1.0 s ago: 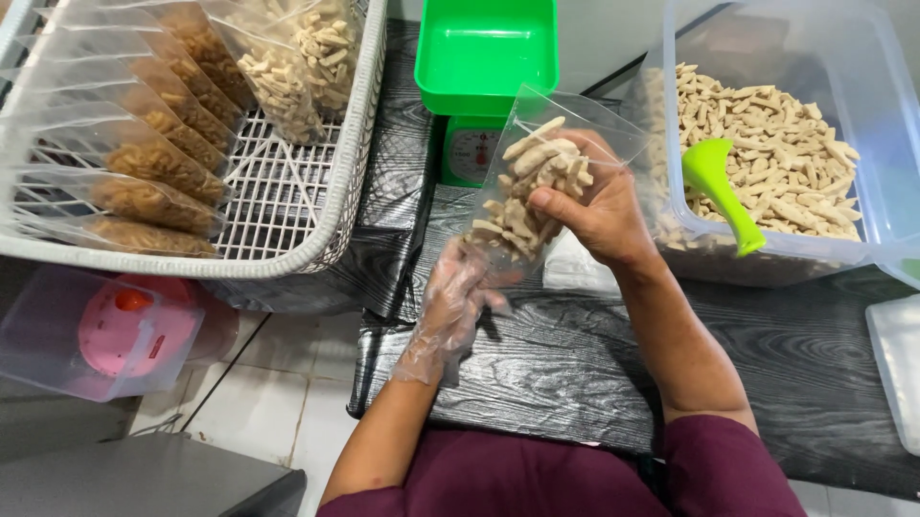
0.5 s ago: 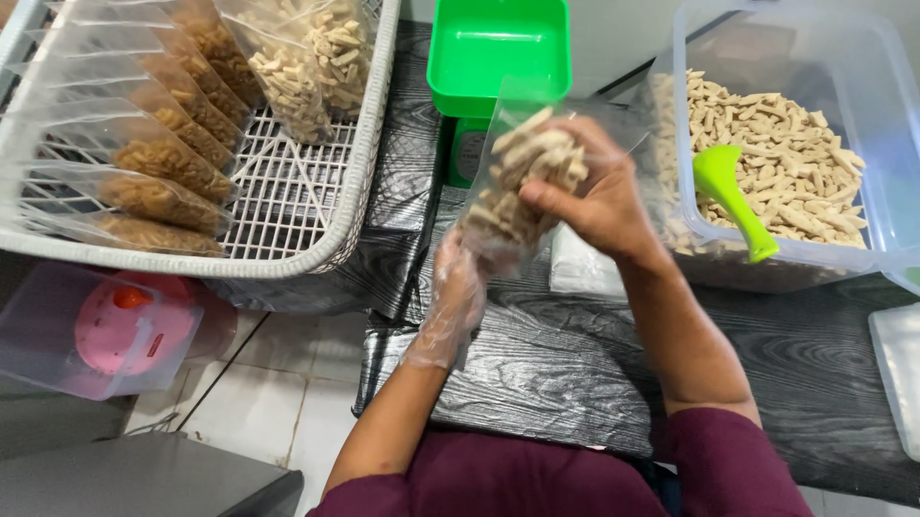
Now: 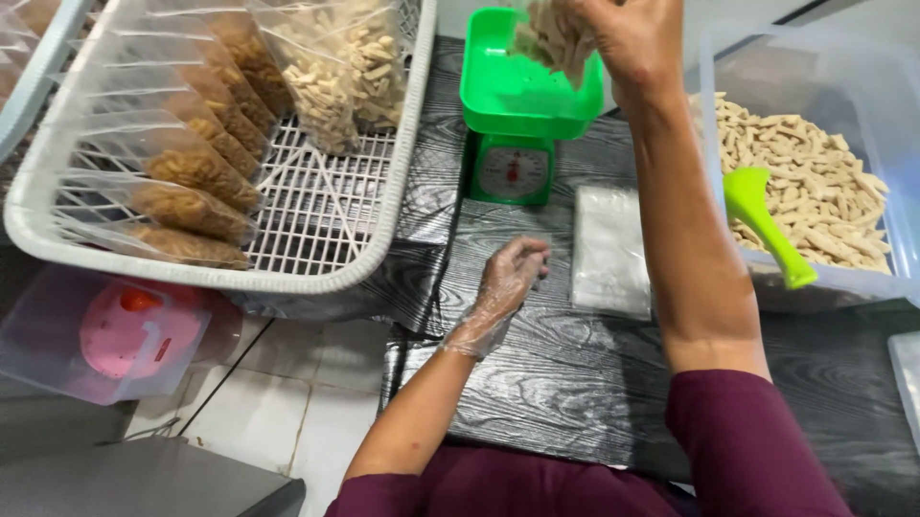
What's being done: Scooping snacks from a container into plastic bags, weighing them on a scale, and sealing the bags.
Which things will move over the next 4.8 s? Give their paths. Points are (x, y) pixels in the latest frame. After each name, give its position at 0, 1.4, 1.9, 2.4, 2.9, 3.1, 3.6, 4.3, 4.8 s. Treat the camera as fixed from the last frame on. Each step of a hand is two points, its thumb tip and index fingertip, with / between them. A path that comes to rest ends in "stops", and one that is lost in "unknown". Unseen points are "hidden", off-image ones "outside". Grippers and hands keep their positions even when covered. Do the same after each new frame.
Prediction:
clear plastic bag of pale snack sticks: (555, 32) (545, 74) (548, 91) (550, 85) (547, 82) (545, 67) (595, 110) (544, 241) (551, 251)
left hand: (539, 255)/(546, 249) (538, 252)/(543, 244) (539, 252)/(543, 246) (538, 252)/(543, 245) (538, 252)/(543, 246) (536, 252)/(540, 245) (493, 227)/(494, 215) (534, 243)/(531, 218) (549, 236)/(541, 239)
right hand: outside (538, 95)/(550, 49) (546, 137)/(552, 86) (564, 132)/(578, 93) (568, 121)/(583, 102) (583, 72)/(590, 70) (700, 101)/(723, 108) (574, 236)/(572, 224) (573, 231)/(573, 233)

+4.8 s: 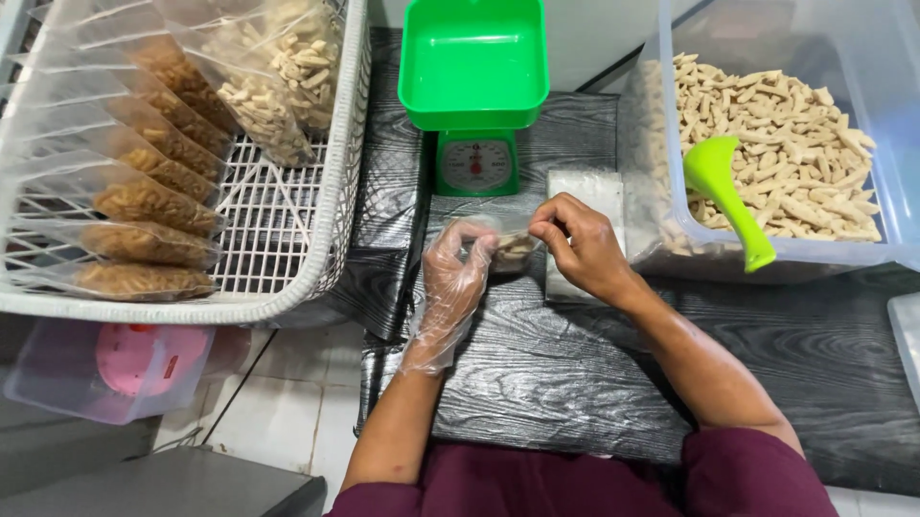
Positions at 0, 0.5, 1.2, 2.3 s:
clear plastic bag of pale snack sticks: (507, 246) (505, 247) (512, 259) (218, 91)
left hand: (502, 231)/(496, 234) (479, 239)/(479, 241) (497, 246)/(496, 246) (101, 4)/outside
right hand: (529, 222)/(532, 223) (535, 219)/(533, 219) (533, 227)/(537, 223) (536, 264)/(526, 244)

